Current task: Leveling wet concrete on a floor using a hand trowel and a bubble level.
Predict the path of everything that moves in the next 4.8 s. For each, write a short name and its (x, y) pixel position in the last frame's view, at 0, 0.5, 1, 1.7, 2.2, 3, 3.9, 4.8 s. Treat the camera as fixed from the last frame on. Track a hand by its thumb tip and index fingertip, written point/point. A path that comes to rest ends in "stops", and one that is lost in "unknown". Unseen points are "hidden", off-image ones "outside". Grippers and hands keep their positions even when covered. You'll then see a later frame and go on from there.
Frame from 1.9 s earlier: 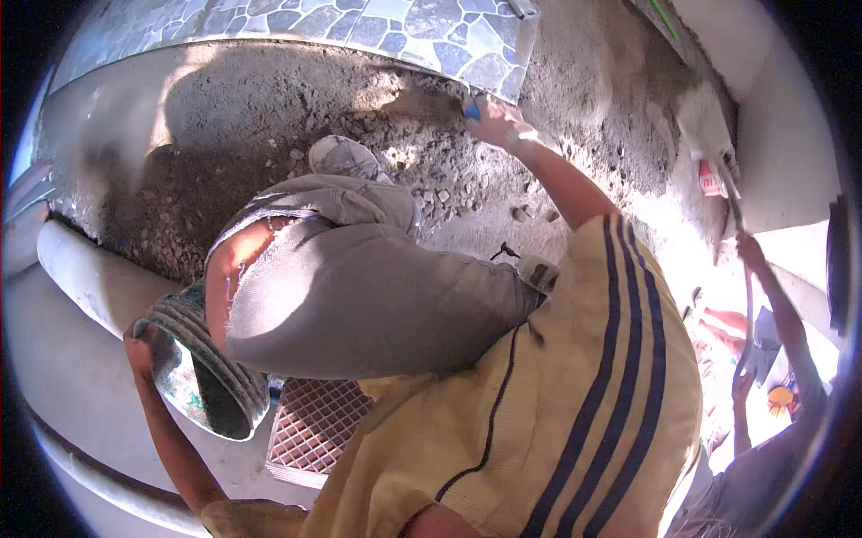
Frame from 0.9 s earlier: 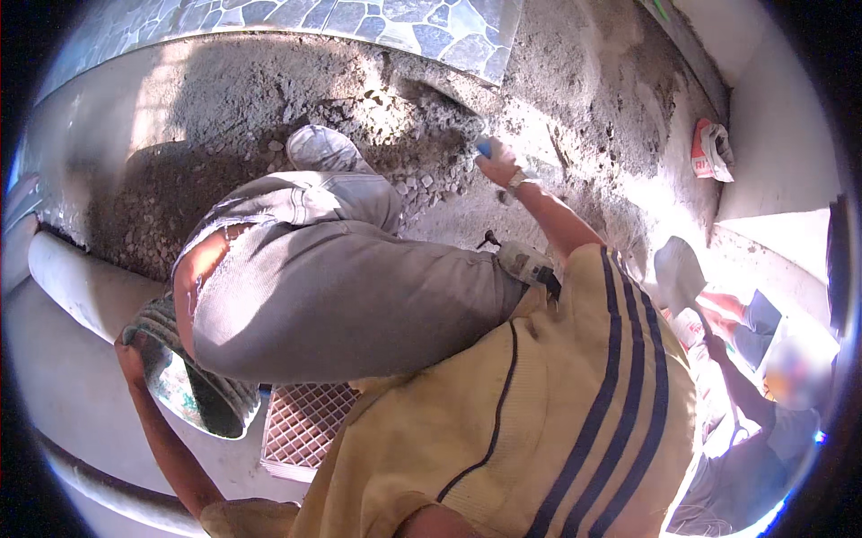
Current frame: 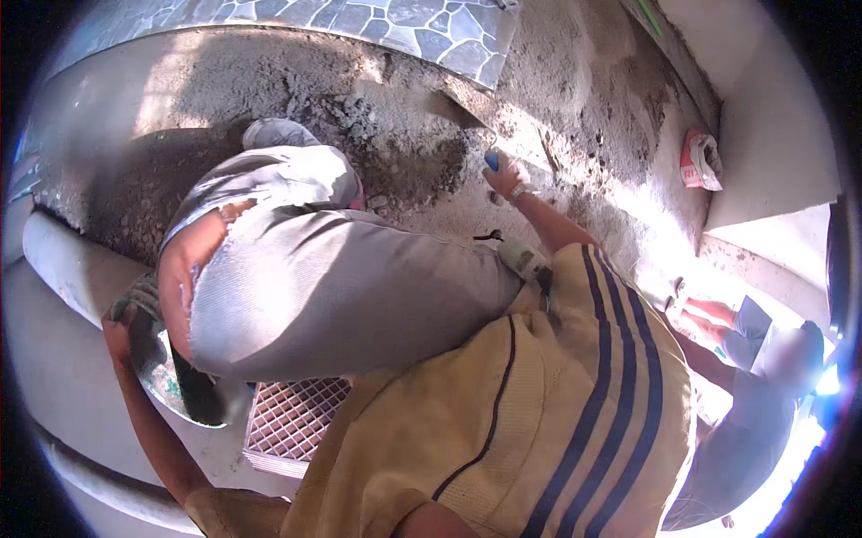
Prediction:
hand trowel with blue handle: (482, 132) (389, 91) (429, 119) (444, 206) (490, 178) (489, 167) hidden (336, 128)
right hand: (480, 174)/(490, 164) (433, 123)/(436, 119) (455, 148)/(451, 138) (461, 227)/(464, 215) (493, 204)/(495, 209) (491, 190)/(498, 193) (462, 150)/(474, 143) (351, 129)/(359, 127)

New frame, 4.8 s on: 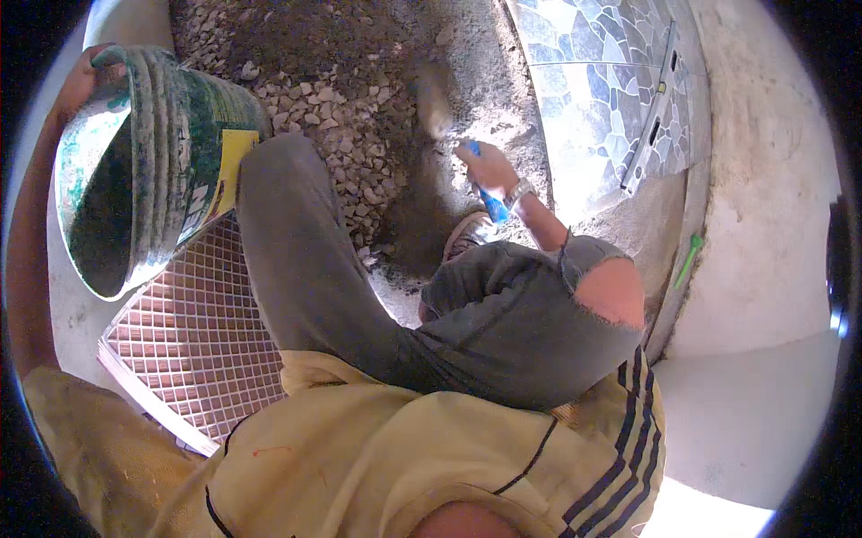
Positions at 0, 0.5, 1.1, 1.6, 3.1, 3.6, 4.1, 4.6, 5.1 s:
hand trowel with blue handle: (447, 134) (437, 147) (408, 150) (373, 84) outside outside outside outside (443, 6)
left hand: (117, 69)/(122, 64) (120, 69)/(118, 66) (126, 68)/(128, 61) (122, 73)/(128, 59) (126, 77)/(131, 58) (121, 87)/(122, 69) stops
right hand: (459, 152)/(460, 153) (453, 159)/(454, 157) (426, 178)/(429, 169) (389, 107)/(400, 103) outside outside outside outside (406, 22)/(413, 34)

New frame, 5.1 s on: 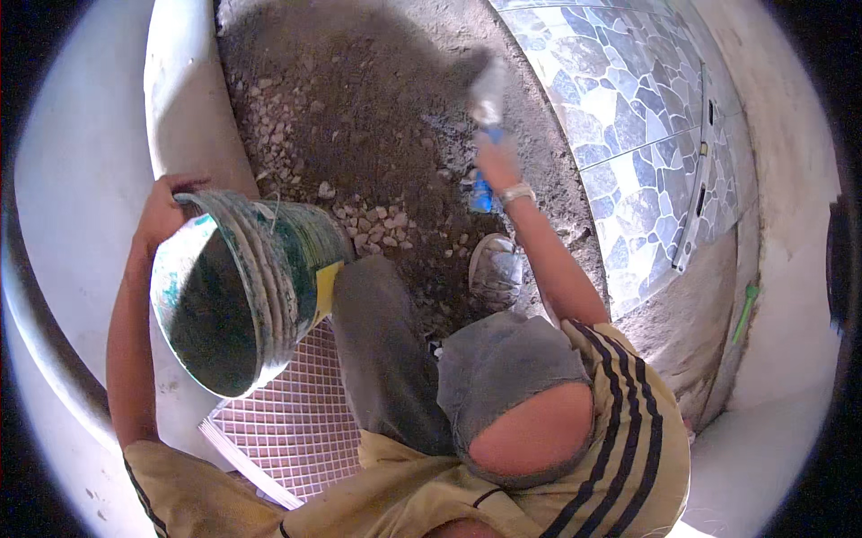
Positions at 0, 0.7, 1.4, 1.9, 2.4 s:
hand trowel with blue handle: (488, 121) (410, 213) (335, 157) (270, 169) (396, 68)
left hand: (205, 213)/(203, 186) (203, 217)/(200, 191) (192, 233)/(193, 209) (212, 209)/(210, 186) (205, 219)/(188, 192)
right hand: (456, 143)/(465, 152) (442, 229)/(442, 213) (361, 183)/(379, 168) (286, 177)/(313, 181) (402, 108)/(410, 109)

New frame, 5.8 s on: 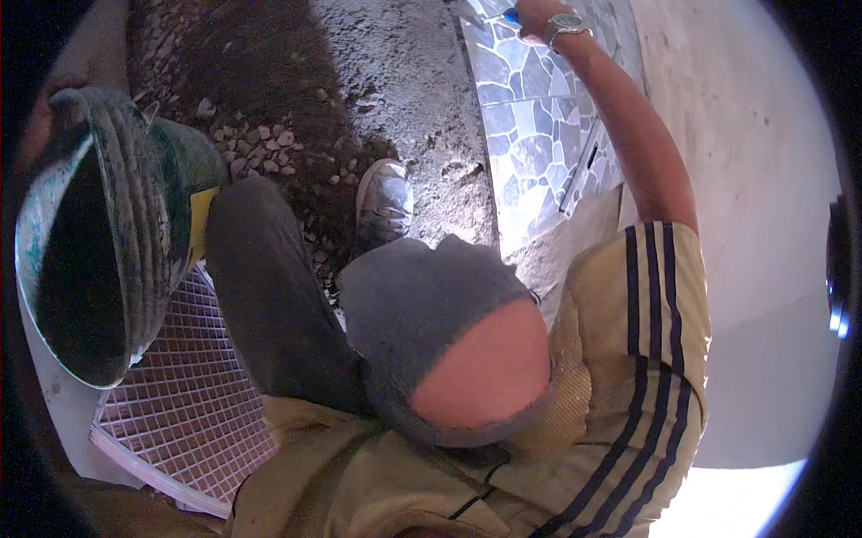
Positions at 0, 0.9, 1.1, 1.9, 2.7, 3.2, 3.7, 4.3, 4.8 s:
hand trowel with blue handle: (493, 13) (516, 101) (513, 81) (521, 123) (527, 201) (533, 282) (529, 275) (527, 228) (528, 135)
right hand: (526, 35)/(522, 22) (558, 111)/(547, 99) (555, 106)/(551, 91) (553, 144)/(549, 131) (562, 218)/(553, 201) (567, 293)/(567, 283) (557, 286)/(561, 273) (561, 246)/(560, 233) (539, 174)/(537, 173)

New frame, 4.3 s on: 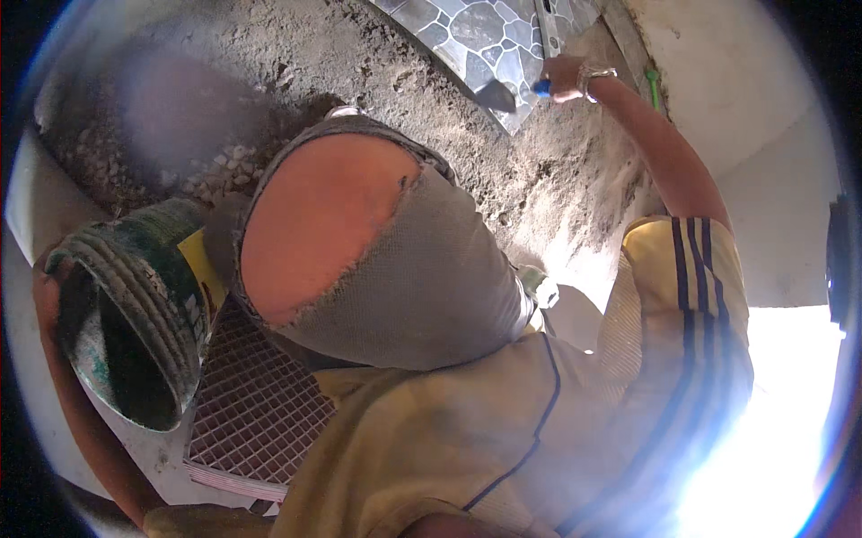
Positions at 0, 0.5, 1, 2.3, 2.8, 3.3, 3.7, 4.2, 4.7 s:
hand trowel with blue handle: (519, 94) (448, 6) (440, 105) (392, 87) (385, 53) (347, 20) (335, 5) outside outside
right hand: (563, 95)/(555, 84) (482, 34)/(485, 36) (444, 135)/(449, 130) (410, 93)/(416, 96) (389, 66)/(397, 70) (352, 35)/(373, 43) (337, 15)/(354, 15) outside outside

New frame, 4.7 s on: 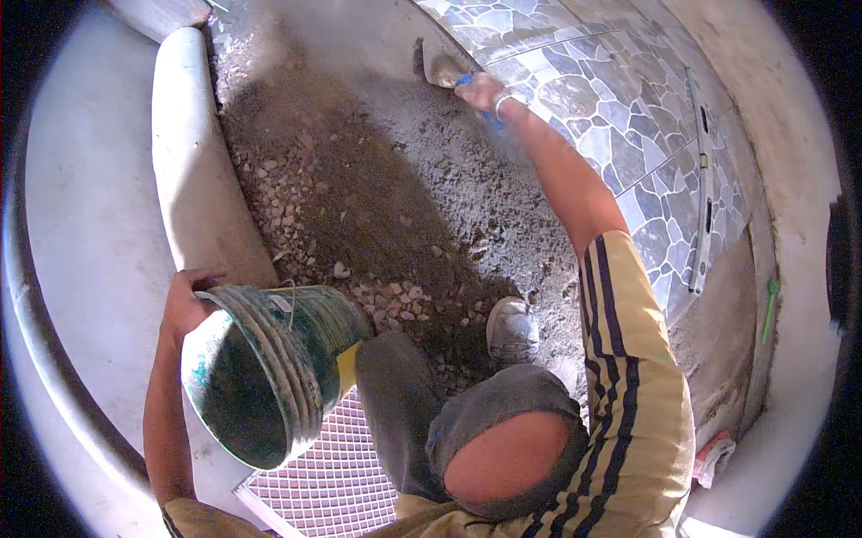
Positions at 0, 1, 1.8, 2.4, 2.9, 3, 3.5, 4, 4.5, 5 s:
hand trowel with blue handle: (454, 78) (470, 106) (603, 383) (584, 386) (568, 239) (577, 244) (554, 208) (501, 208) (585, 266) (613, 388)
left hand: (228, 299)/(220, 275) (217, 295)/(217, 271) (220, 268)/(226, 249) (219, 273)/(219, 254) (230, 285)/(225, 263) (230, 288)/(225, 264) (227, 293)/(224, 272) (234, 290)/(229, 266) (219, 283)/(220, 262) (212, 278)/(210, 259)
right hand: (454, 97)/(473, 103) (438, 142)/(442, 138) (589, 407)/(600, 395) (575, 411)/(584, 404) (568, 263)/(583, 257) (580, 269)/(591, 259) (560, 228)/(576, 224) (514, 223)/(524, 216) (576, 278)/(566, 293) (591, 411)/(596, 402)

